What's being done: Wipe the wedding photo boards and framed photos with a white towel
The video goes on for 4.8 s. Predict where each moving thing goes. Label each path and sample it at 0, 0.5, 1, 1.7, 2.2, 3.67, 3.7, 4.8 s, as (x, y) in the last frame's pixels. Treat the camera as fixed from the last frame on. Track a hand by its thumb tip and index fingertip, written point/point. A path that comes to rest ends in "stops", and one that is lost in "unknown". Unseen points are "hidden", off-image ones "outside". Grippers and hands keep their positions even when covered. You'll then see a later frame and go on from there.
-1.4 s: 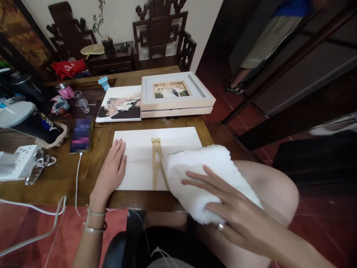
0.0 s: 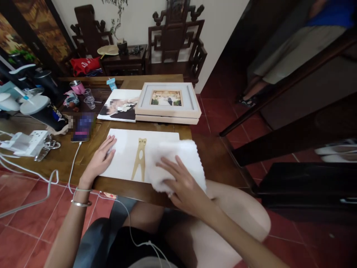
white fluffy towel: (176, 165) (172, 148) (171, 159) (168, 162) (145, 179) (142, 177) (142, 177) (135, 145)
left hand: (116, 150)/(118, 139) (116, 151)/(119, 139) (116, 151)/(119, 139) (116, 151)/(119, 139) (116, 151)/(119, 140) (115, 150)/(119, 140) (115, 151)/(119, 140) (105, 145)/(110, 134)
right hand: (173, 189)/(160, 186) (164, 163)/(158, 161) (168, 177)/(161, 177) (164, 181)/(155, 178) (142, 204)/(131, 203) (133, 200)/(126, 195) (134, 203)/(126, 198) (122, 159)/(117, 152)

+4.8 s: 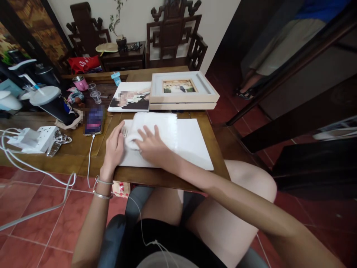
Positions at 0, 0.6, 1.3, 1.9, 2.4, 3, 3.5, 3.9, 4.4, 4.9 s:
white fluffy towel: (153, 132) (152, 121) (184, 121) (194, 141) (199, 146) (191, 123) (198, 149) (194, 140) (186, 130) (172, 160)
left hand: (123, 132)/(126, 122) (132, 138)/(133, 132) (135, 141)/(133, 132) unknown
right hand: (141, 147)/(134, 142) (139, 128)/(136, 130) (177, 128)/(171, 131) (195, 154)/(187, 158) (201, 165)/(190, 168) (184, 134)/(178, 135) (206, 169)/(193, 173) (188, 162)/(176, 161) (179, 142)/(168, 141) (170, 185)/(156, 182)

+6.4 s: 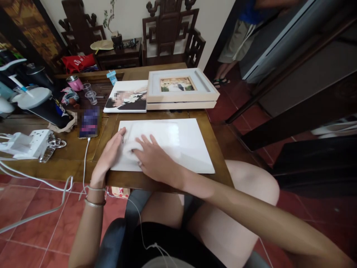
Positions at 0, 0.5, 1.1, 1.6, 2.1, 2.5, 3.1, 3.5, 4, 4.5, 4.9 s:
white fluffy towel: (152, 141) (150, 162) (134, 119) (197, 129) (190, 123) (204, 163) (190, 123) (203, 165) (192, 131) (191, 134) (179, 155)
left hand: (122, 135)/(126, 129) (112, 134)/(123, 124) (133, 144)/(133, 134) (133, 145)/(133, 134) (134, 144)/(133, 133) (133, 143)/(133, 132) (133, 143)/(133, 132) (133, 143)/(133, 132) (134, 143)/(133, 132) (133, 142)/(133, 132) (129, 141)/(133, 130)
right hand: (138, 159)/(132, 152) (145, 187)/(133, 185) (121, 125)/(121, 128) (191, 143)/(183, 146) (182, 133)/(180, 138) (211, 187)/(197, 191) (184, 134)/(182, 139) (214, 189)/(198, 192) (186, 146)/(179, 149) (185, 146)/(178, 151) (176, 180)/(161, 179)

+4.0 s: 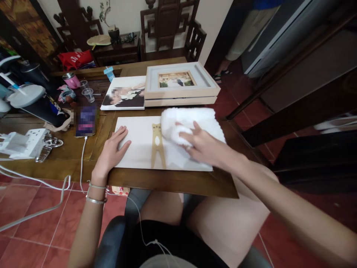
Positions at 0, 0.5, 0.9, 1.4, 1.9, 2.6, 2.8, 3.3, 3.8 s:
white fluffy towel: (191, 128) (189, 131) (177, 153) (162, 122) (156, 146) (150, 143) (153, 123) (144, 156) (131, 119)
left hand: (131, 141)/(130, 130) (130, 140)/(130, 130) (126, 140)/(130, 128) (126, 140)/(130, 128) (125, 140)/(130, 129) (126, 141)/(130, 129) (125, 140)/(129, 129) (111, 131)/(121, 124) (127, 140)/(128, 132)
right hand: (184, 143)/(177, 147) (183, 144)/(176, 149) (174, 179)/(159, 177) (152, 135)/(143, 131) (153, 166)/(139, 164) (147, 167)/(135, 166) (141, 135)/(134, 129) (141, 179)/(131, 182) (114, 120)/(119, 123)

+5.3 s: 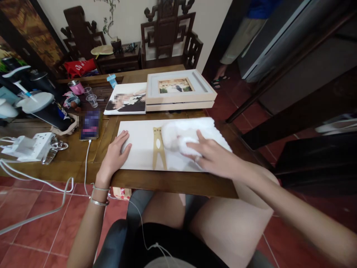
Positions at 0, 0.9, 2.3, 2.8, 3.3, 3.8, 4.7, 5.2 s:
white fluffy towel: (195, 138) (176, 162) (150, 148) (157, 130) (149, 159) (134, 122) (193, 144) (191, 131)
left hand: (131, 144)/(132, 134) (131, 144)/(132, 133) (128, 145)/(133, 133) (128, 143)/(132, 132) (113, 135)/(124, 127) (132, 144)/(133, 135) stops
right hand: (193, 155)/(187, 161) (177, 188)/(161, 188) (135, 166)/(131, 160) (144, 145)/(138, 138) (143, 182)/(133, 183) (120, 127)/(122, 128) (198, 155)/(189, 158) (186, 144)/(188, 150)

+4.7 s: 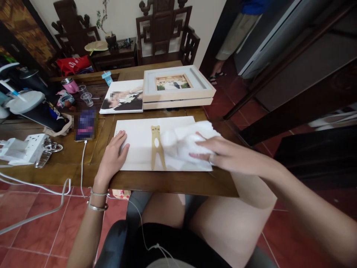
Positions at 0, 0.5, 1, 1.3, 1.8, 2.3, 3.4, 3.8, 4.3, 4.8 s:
white fluffy towel: (192, 143) (191, 130) (194, 138) (195, 142) (186, 118) (204, 168) (162, 127) (160, 155) (153, 156) (147, 129)
left hand: (129, 145)/(130, 135) (129, 145)/(129, 135) (129, 145)/(129, 134) (129, 144)/(130, 134) (129, 144)/(129, 134) (129, 145)/(130, 134) (128, 144)/(129, 131) (126, 144)/(129, 133) (125, 145)/(129, 132) (117, 138)/(120, 127)
right hand: (198, 154)/(189, 157) (186, 143)/(187, 149) unknown

